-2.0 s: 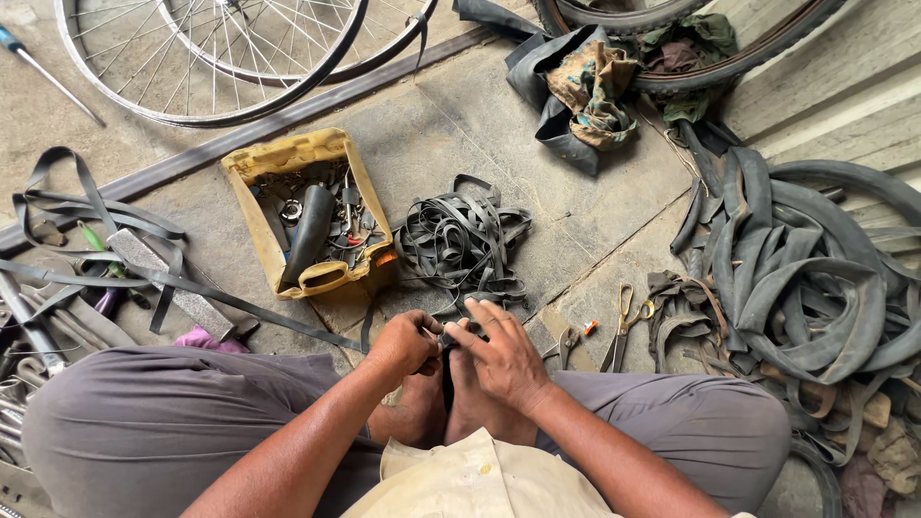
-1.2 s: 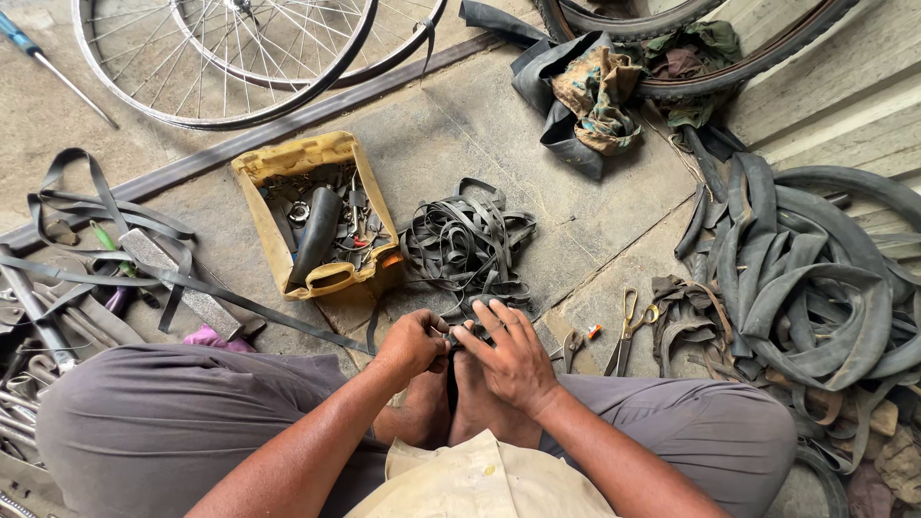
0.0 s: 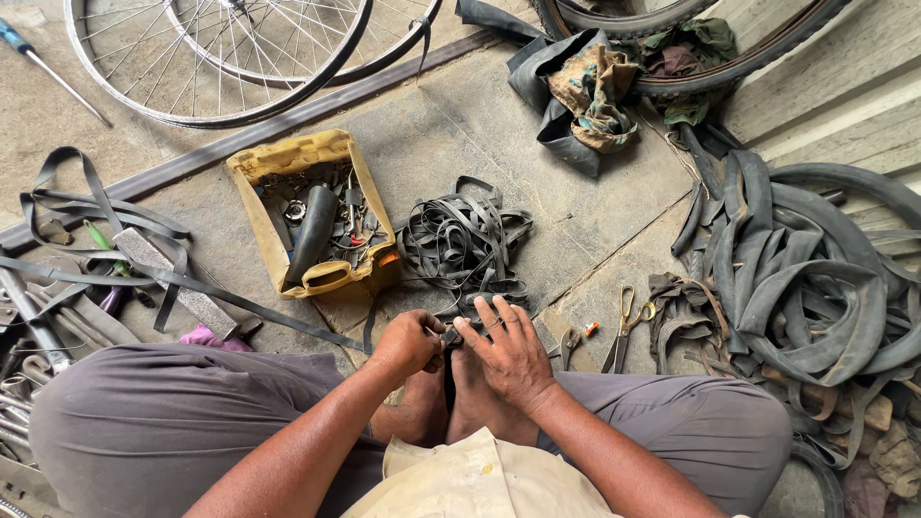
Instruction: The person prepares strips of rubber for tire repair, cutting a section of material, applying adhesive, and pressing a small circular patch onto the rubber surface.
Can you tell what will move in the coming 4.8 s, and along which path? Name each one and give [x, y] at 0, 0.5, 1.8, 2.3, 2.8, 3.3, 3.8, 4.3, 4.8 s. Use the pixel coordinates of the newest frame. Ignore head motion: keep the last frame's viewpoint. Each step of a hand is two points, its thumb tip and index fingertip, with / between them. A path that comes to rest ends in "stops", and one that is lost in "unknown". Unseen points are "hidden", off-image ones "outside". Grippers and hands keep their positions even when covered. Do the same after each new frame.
left hand: [443, 341]/[443, 333] [426, 320]/[425, 321] [418, 305]/[416, 305] [424, 307]/[420, 308] [422, 305]/[418, 306] [422, 305]/[418, 305] [424, 306]/[421, 307] [422, 305]/[418, 305] [415, 278]/[411, 269]
right hand: [481, 346]/[458, 317] [486, 334]/[480, 311] [470, 362]/[457, 323] [468, 357]/[452, 320] [473, 350]/[461, 314] [470, 357]/[458, 324] [470, 350]/[457, 316] [466, 361]/[455, 327] [463, 354]/[458, 322]

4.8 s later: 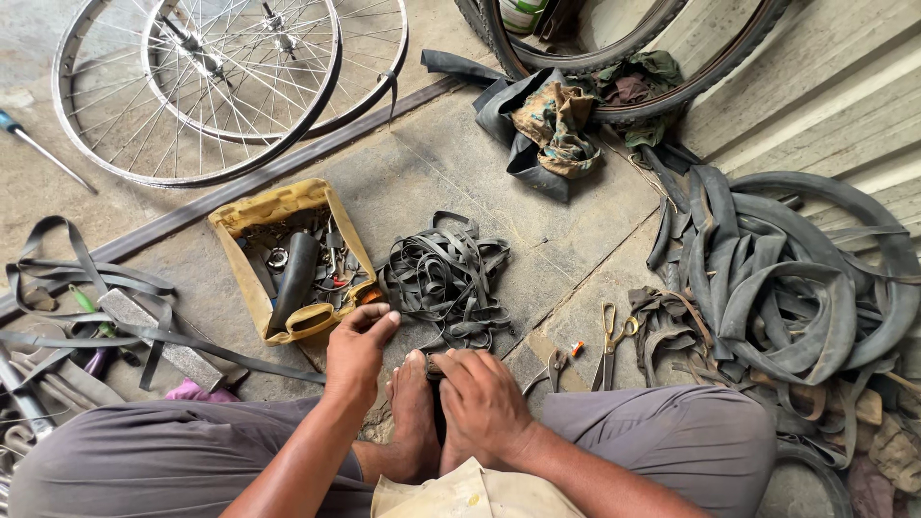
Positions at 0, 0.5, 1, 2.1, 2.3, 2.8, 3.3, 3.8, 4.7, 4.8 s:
long black rubber strip: [245, 360] [234, 344] [223, 331] [222, 334] [224, 332] [220, 333] [225, 333] [221, 337] [243, 344] [246, 344]
left hand: [397, 316]/[393, 308] [400, 306]/[395, 293] [401, 307]/[396, 296] [395, 307]/[387, 296] [382, 301]/[376, 290] [396, 304]/[390, 292] [372, 294]/[365, 285] [393, 307]/[386, 295] [420, 326]/[417, 320] [430, 334]/[426, 327]
right hand: [445, 387]/[438, 356] [409, 398]/[395, 357] [394, 394]/[391, 363] [392, 389]/[388, 358] [394, 402]/[380, 358] [386, 380]/[387, 361] [372, 432]/[373, 356] [374, 410]/[385, 351] [478, 321]/[475, 345] [479, 318]/[462, 331]

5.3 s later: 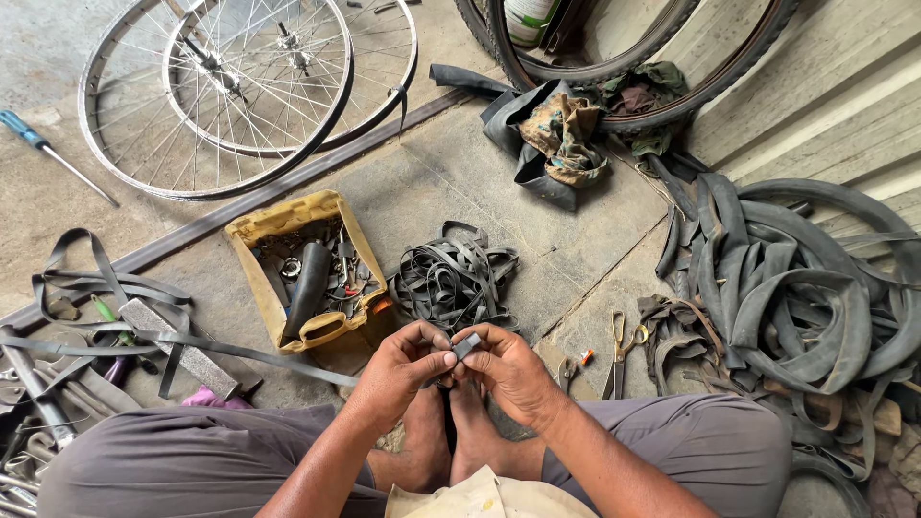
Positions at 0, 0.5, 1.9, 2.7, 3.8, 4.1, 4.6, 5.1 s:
long black rubber strip: [262, 357] [266, 354] [231, 340] [228, 343] [238, 341] [243, 339] [250, 326] [255, 322]
brass-handled scissors: [619, 354] [619, 354] [619, 354] [619, 354] [619, 354] [619, 354] [619, 354] [625, 335]
left hand: [451, 353]/[447, 349] [454, 360]/[451, 352] [413, 352]/[424, 343] [413, 363]/[425, 359] [409, 342]/[407, 343] [432, 346]/[430, 352] [438, 361]/[432, 356] [438, 361]/[434, 352]
right hand: [467, 356]/[458, 340] [470, 357]/[464, 345] [444, 349]/[444, 345] [429, 352]/[434, 350] [442, 364]/[438, 339] [512, 269]/[497, 257] [592, 361]/[609, 360] [605, 362]/[621, 359]

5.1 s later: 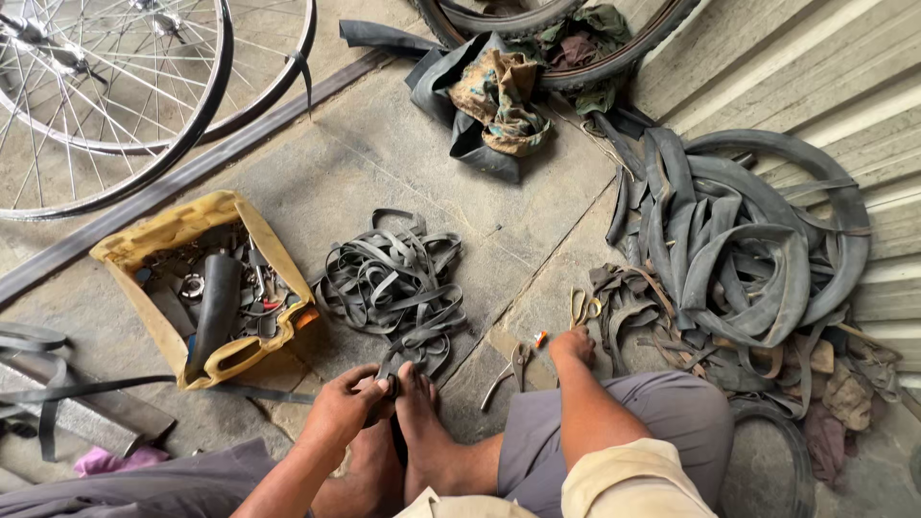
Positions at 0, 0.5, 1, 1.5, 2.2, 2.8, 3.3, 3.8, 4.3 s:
brass-handled scissors: [578, 322] [555, 299] [382, 420] [340, 439] [359, 440] [340, 462] [326, 476] [309, 492] [305, 493]
right hand: [563, 338]/[578, 332] [545, 302]/[543, 305] [431, 379]/[443, 374] [409, 395]/[423, 387] [407, 398]/[422, 381] [411, 402]/[425, 388] [411, 403]/[426, 390] [407, 402]/[422, 393] [416, 403]/[429, 392]

